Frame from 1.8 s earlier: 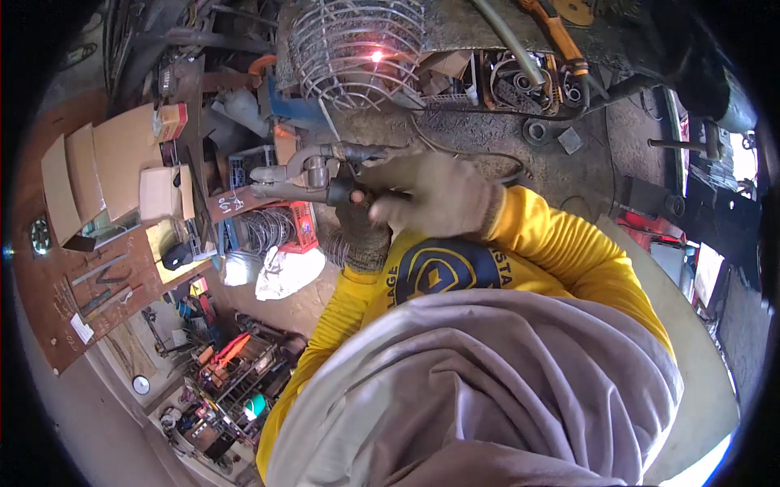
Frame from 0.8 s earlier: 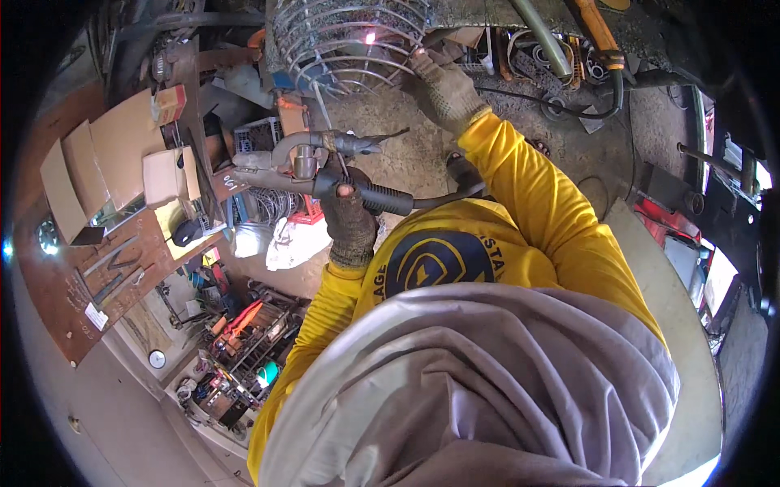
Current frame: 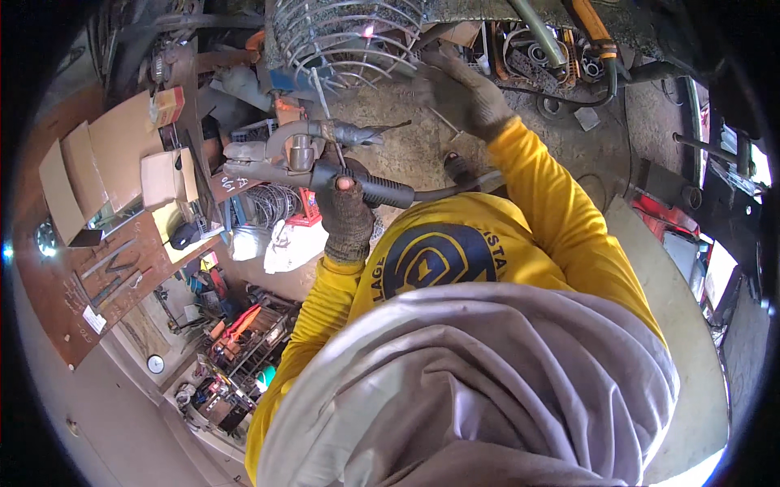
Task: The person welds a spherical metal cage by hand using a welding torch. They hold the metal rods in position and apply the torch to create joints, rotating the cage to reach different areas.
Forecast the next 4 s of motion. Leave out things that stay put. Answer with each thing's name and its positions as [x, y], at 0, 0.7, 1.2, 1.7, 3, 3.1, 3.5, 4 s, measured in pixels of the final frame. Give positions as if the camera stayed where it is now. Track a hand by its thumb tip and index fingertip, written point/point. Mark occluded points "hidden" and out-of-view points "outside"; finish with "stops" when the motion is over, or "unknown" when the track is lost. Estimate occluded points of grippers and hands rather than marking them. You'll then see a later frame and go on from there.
welding torch (electrode holder): [307, 175] [321, 146] [427, 45] [659, 254] [606, 279] [609, 260] [642, 268] [670, 294]
thin metal rod: [327, 116] [344, 68] outside [693, 65] hidden hidden hidden hidden
left hand: [352, 181]/[339, 155] [378, 152]/[358, 124] [432, 67]/[415, 24] [505, 92]/[511, 51] [520, 146]/[532, 121] [523, 147]/[534, 123] [554, 162]/[561, 138] [587, 184]/[594, 162]
right hand: [446, 67]/[424, 62] [444, 185]/[447, 138] [461, 184]/[495, 127] [557, 262]/[598, 249] [535, 283]/[567, 270] [540, 273]/[569, 259] [584, 286]/[604, 270] [618, 307]/[635, 286]

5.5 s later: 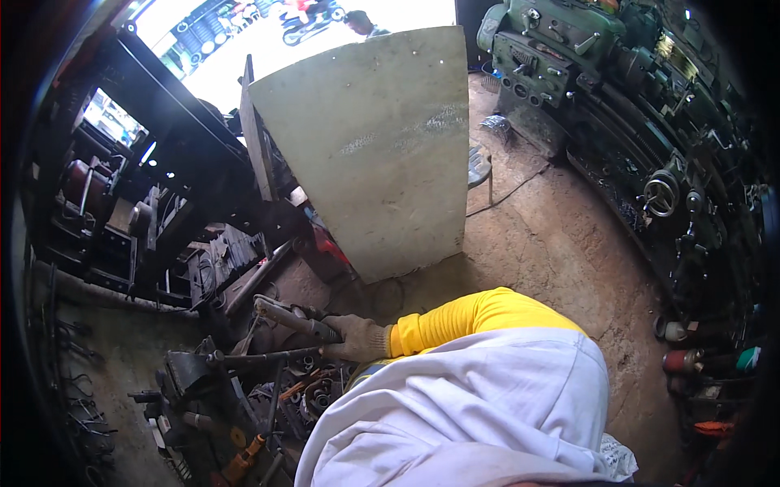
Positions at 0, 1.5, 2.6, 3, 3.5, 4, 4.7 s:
welding torch (electrode holder): [295, 321] [298, 417] [295, 441] [299, 473] [310, 477] [310, 476] [300, 444]
left hand: [329, 371]/[322, 365] outside outside stops
right hand: [323, 352]/[325, 336] [333, 434]/[329, 425] [329, 457]/[321, 449] outside/[315, 482] outside/[322, 481] outside/[321, 482] [329, 449]/[327, 445]

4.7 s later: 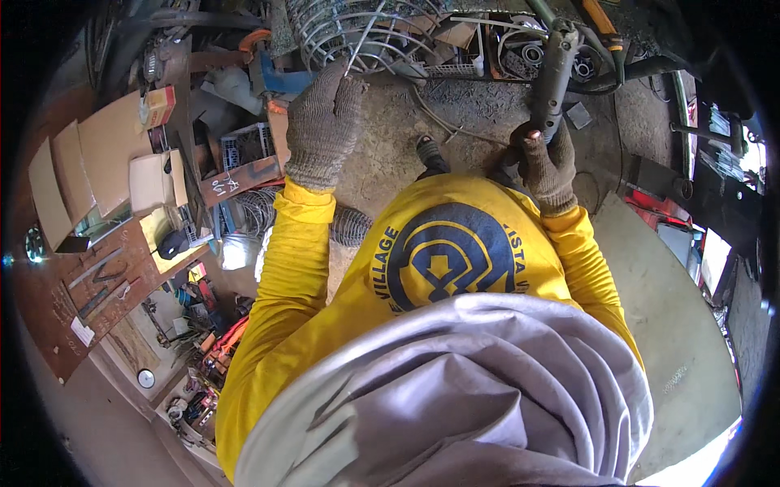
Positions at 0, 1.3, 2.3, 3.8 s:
welding torch (electrode holder): [555, 80] [531, 76] [526, 72] [536, 68]
thin metal rod: [362, 43] [376, 40] [375, 38] [381, 37]
spherical metal wire cage: [363, 27] [371, 37] [367, 38] [372, 50]
left hand: [355, 82]/[346, 60] [370, 84]/[360, 63] [372, 81]/[362, 62] [382, 73]/[370, 54]
right hand: [529, 131]/[527, 111] [515, 121]/[518, 116] [511, 119]/[514, 107] [520, 113]/[518, 110]

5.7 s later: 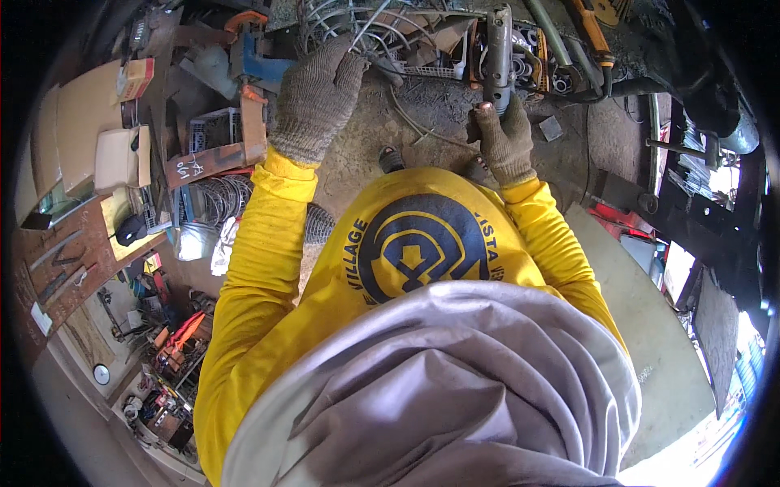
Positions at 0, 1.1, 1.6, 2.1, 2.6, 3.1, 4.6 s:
welding torch (electrode holder): [498, 61] [498, 65] [519, 66] [496, 62] [493, 57] hidden [491, 67]
left hand: [361, 58]/[353, 38] [359, 71]/[344, 42] [364, 62]/[362, 43] [365, 63]/[357, 41] [360, 66]/[344, 38] [350, 69]/[345, 47] [361, 84]/[355, 74]
right hand: [480, 104]/[487, 96] [471, 107]/[473, 96] [497, 98]/[496, 85] [476, 103]/[485, 92] [473, 102]/[481, 86] [479, 103]/[486, 83] [473, 112]/[476, 97]

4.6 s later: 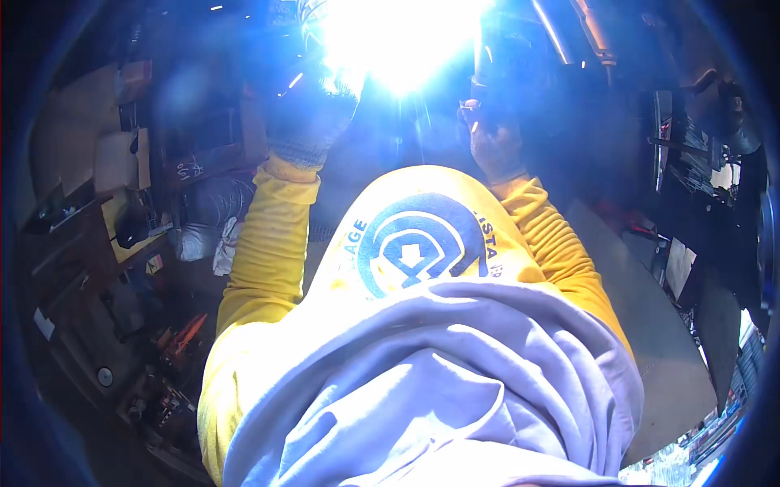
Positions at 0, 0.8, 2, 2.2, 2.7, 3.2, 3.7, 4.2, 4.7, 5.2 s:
welding torch (electrode holder): [485, 61] [489, 59] [503, 59] [493, 60] [486, 60] [524, 61] [565, 65] [737, 149] [751, 175] hidden
left hand: [353, 82]/[346, 72] [363, 62]/[354, 40] [360, 60]/[357, 41] [365, 61]/[361, 36] [363, 64]/[354, 38] [347, 73]/[332, 51] [363, 62]/[354, 39] [359, 62]/[357, 42] [366, 55]/[361, 36] [359, 61]/[352, 40]
right hand: [468, 107]/[470, 91] [469, 102]/[471, 97] [471, 105]/[475, 91] [472, 103]/[475, 94] [464, 105]/[471, 98] [462, 110]/[469, 95] [521, 98]/[527, 89] [699, 142]/[699, 140] [742, 146]/[747, 173] [734, 138]/[739, 161]

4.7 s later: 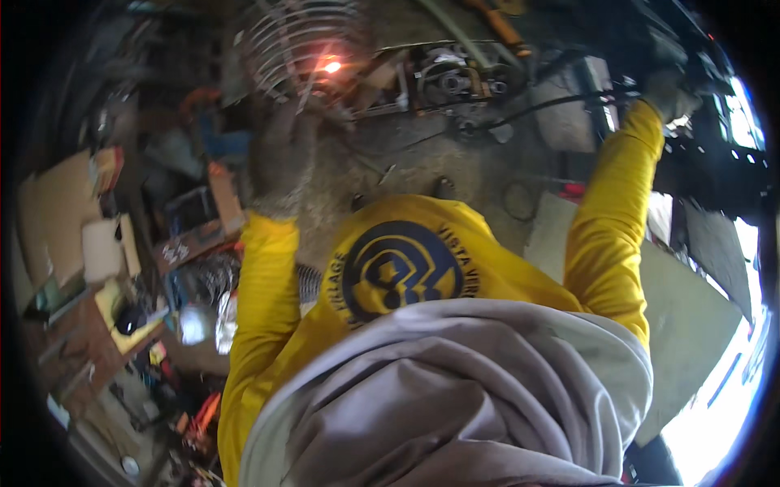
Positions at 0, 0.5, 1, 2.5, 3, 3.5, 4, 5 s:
welding torch (electrode holder): [689, 85] [689, 77] [669, 71] hidden hidden hidden hidden hidden
thin metal rod: [312, 80] [310, 85] [300, 91] [303, 95] [303, 96] [301, 92] [302, 88] [297, 108]
spherical metal wire cage: [307, 46] [307, 46] [307, 46] [312, 70] [309, 74] [308, 68] stops
left hand: [313, 114]/[305, 98] [308, 121]/[298, 103] [296, 125]/[289, 107] [299, 134]/[289, 118] [297, 136]/[289, 119] [292, 136]/[285, 122] [293, 132]/[284, 118] [291, 145]/[284, 130]
right hand: [669, 64]/[684, 87] [660, 61]/[673, 80] [645, 60]/[683, 84] [376, 82]/[340, 80] [361, 89]/[339, 84] [361, 86]/[335, 82] [375, 96]/[346, 94] [426, 144]/[415, 147]

